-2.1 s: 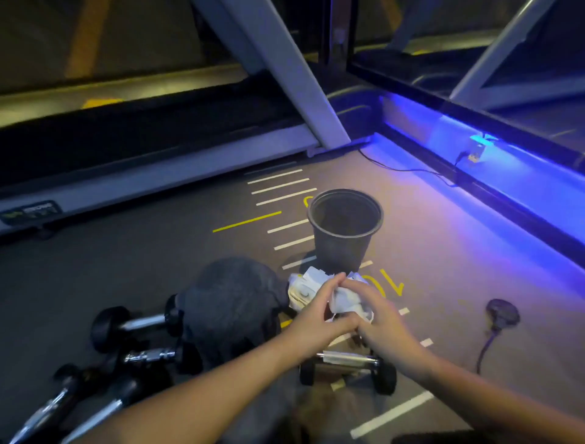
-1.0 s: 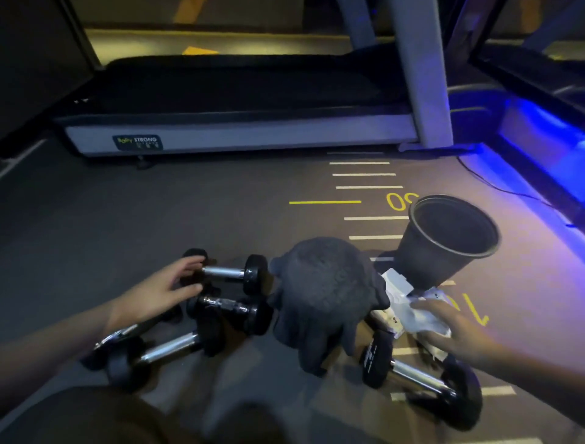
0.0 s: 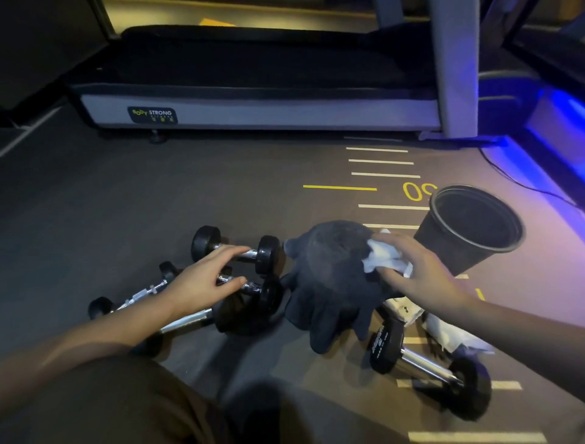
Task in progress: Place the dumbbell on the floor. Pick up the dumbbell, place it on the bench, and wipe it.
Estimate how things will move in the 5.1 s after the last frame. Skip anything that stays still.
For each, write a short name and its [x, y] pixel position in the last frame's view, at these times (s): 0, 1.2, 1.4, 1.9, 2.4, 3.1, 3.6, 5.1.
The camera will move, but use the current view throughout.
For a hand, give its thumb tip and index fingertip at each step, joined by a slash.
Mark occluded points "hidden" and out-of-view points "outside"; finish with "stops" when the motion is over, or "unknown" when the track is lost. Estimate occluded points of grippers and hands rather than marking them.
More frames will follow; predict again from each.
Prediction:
black dumbbell with chrome handle: [186, 321] [178, 318] [179, 318] [181, 328] [175, 242] [379, 215] [353, 232] [369, 233]
white wet wipe: [385, 257] [208, 295] [207, 294] [213, 307] [225, 222] [440, 206] [401, 227] [422, 232]
left hand: [244, 278]/[249, 247] [157, 339]/[144, 305] [159, 337]/[145, 304] [155, 345]/[151, 313] [137, 252]/[130, 207] [336, 209]/[339, 160] [313, 237]/[314, 193] [336, 245]/[331, 191]
right hand: [380, 268]/[373, 240] [203, 313]/[210, 285] [210, 315]/[209, 283] [213, 327]/[211, 297] [228, 247]/[224, 209] [430, 232]/[447, 188] [394, 249]/[404, 211] [409, 248]/[425, 214]

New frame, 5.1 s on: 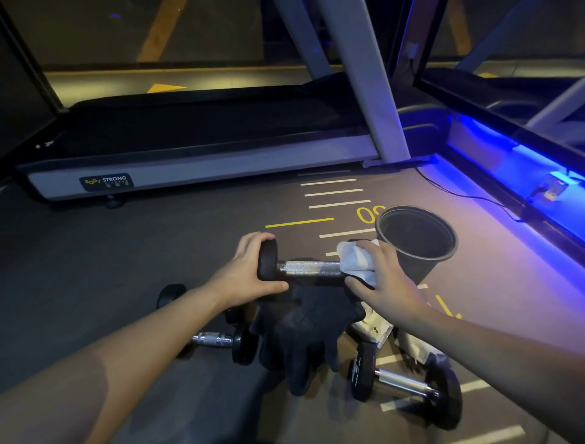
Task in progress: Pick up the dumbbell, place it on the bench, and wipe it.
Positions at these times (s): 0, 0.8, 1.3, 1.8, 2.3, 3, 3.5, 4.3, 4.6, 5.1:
white wet wipe: [356, 260] [362, 264] [361, 264] [335, 292] [310, 268] [303, 278] [303, 277] [286, 273] [290, 272] [326, 271]
left hand: [286, 285]/[274, 237] [272, 302]/[272, 238] stops
right hand: [349, 276]/[356, 243] [382, 254]/[379, 233] [370, 268]/[363, 248] [334, 275]/[331, 268] [313, 248]/[309, 243] [299, 252]/[309, 255] [298, 282]/[310, 259] [288, 278]/[288, 261] [296, 275]/[297, 259] [338, 266]/[336, 258]

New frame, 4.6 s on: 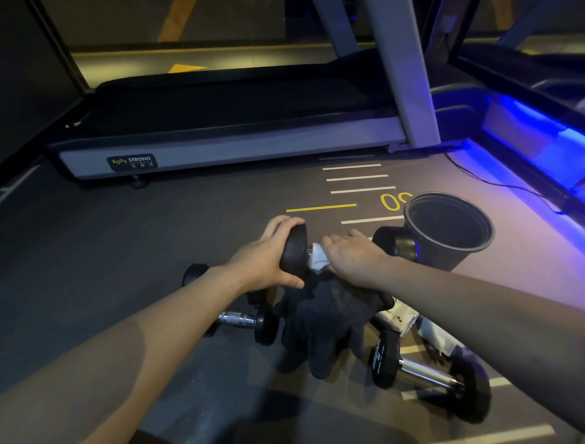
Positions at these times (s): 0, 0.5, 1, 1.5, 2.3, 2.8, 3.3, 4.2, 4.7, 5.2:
black dumbbell with chrome handle: [345, 255] [339, 254] [342, 255] [343, 254] [344, 254] [340, 255] [343, 255] [341, 266] [342, 259] [344, 258]
white wet wipe: [318, 257] [355, 258] [328, 257] [319, 258] [321, 260] [358, 260] [323, 259] [363, 270] [318, 264] [340, 261]
left hand: [303, 286]/[302, 220] [302, 287]/[303, 220] [300, 287]/[301, 221] [301, 286]/[302, 220] [301, 286]/[302, 221] [302, 287]/[303, 221] [300, 287]/[300, 222] [307, 286]/[301, 230] [304, 275]/[297, 224] [307, 263]/[298, 217]
right hand: [324, 260]/[326, 244] [368, 252]/[366, 244] [338, 257]/[339, 249] [317, 268]/[320, 236] [315, 258]/[316, 243] [358, 263]/[360, 245] [324, 259]/[320, 242] [363, 278]/[365, 257] [314, 267]/[316, 248] [338, 267]/[340, 243]

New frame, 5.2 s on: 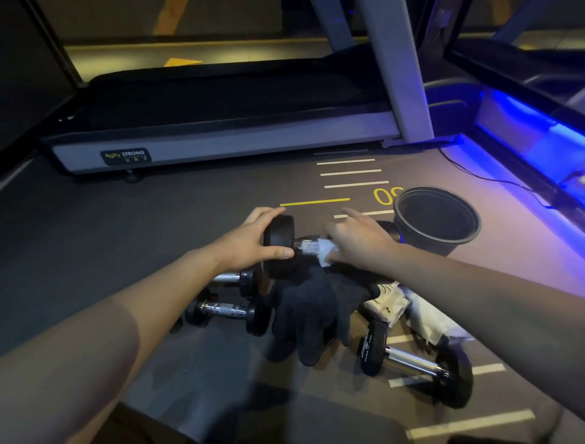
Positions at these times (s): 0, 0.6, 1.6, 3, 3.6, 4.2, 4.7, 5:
white wet wipe: [326, 252] [329, 245] [275, 234] [293, 243] [384, 221] [374, 241] [367, 227] [353, 222]
left hand: [292, 252]/[285, 208] [288, 254]/[274, 207] [285, 257]/[273, 216] [286, 256]/[276, 207] [289, 254]/[280, 213] stops
right hand: [324, 257]/[327, 234] [327, 237]/[326, 227] [288, 247]/[272, 236] [311, 250]/[292, 249] [401, 223]/[400, 225] [394, 265]/[377, 249] [381, 232]/[370, 225] [363, 219]/[355, 224]

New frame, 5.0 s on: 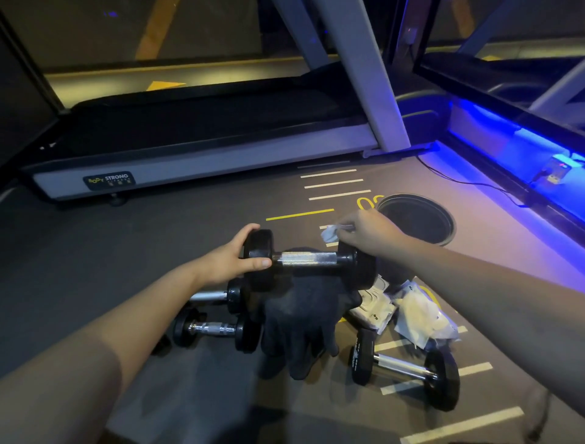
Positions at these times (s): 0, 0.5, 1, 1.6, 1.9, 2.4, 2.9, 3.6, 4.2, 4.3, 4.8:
white wet wipe: [332, 233] [306, 248] [317, 259] [323, 261] [286, 270] [328, 262] [300, 268] [330, 265] [286, 267] [286, 265] [320, 264]
left hand: [268, 263]/[262, 228] [270, 264]/[262, 228] [270, 264]/[262, 228] [270, 264]/[263, 228] [271, 270]/[264, 231] [271, 265]/[265, 229] [272, 287]/[260, 235] [273, 276]/[269, 226] [272, 269]/[265, 223] stops
right hand: [340, 230]/[334, 235] [310, 245]/[315, 249] [308, 260]/[307, 245] [324, 264]/[323, 248] [281, 267]/[285, 256] [325, 269]/[334, 254] [294, 273]/[309, 264] [329, 272]/[331, 257] [284, 272]/[288, 260] [282, 268]/[288, 256] [324, 268]/[334, 254]

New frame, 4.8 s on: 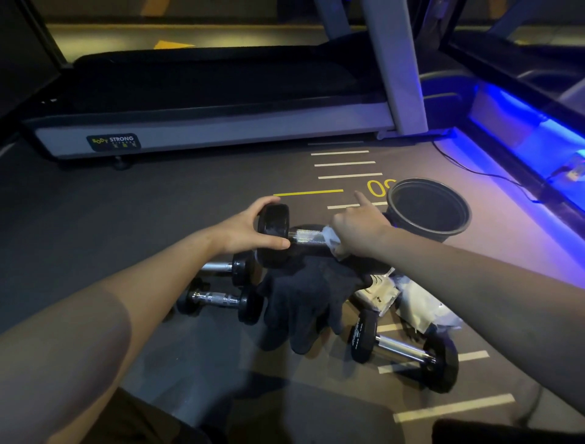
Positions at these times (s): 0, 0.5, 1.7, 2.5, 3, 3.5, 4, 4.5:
white wet wipe: [333, 242] [331, 238] [315, 237] [335, 204] [397, 188] [385, 213] [386, 215] [391, 218]
left hand: [290, 245]/[282, 199] [283, 241]/[279, 200] [286, 249]/[282, 204] [285, 247]/[281, 204] [287, 248]/[282, 204] [285, 251]/[283, 206] [289, 227]/[275, 203] [292, 236]/[270, 206]
right hand: [336, 247]/[348, 233] [331, 248]/[340, 230] [318, 253]/[314, 234] [337, 218]/[332, 210] [391, 186]/[402, 195] [365, 226]/[369, 206] [361, 234]/[368, 216] [357, 248]/[373, 224]

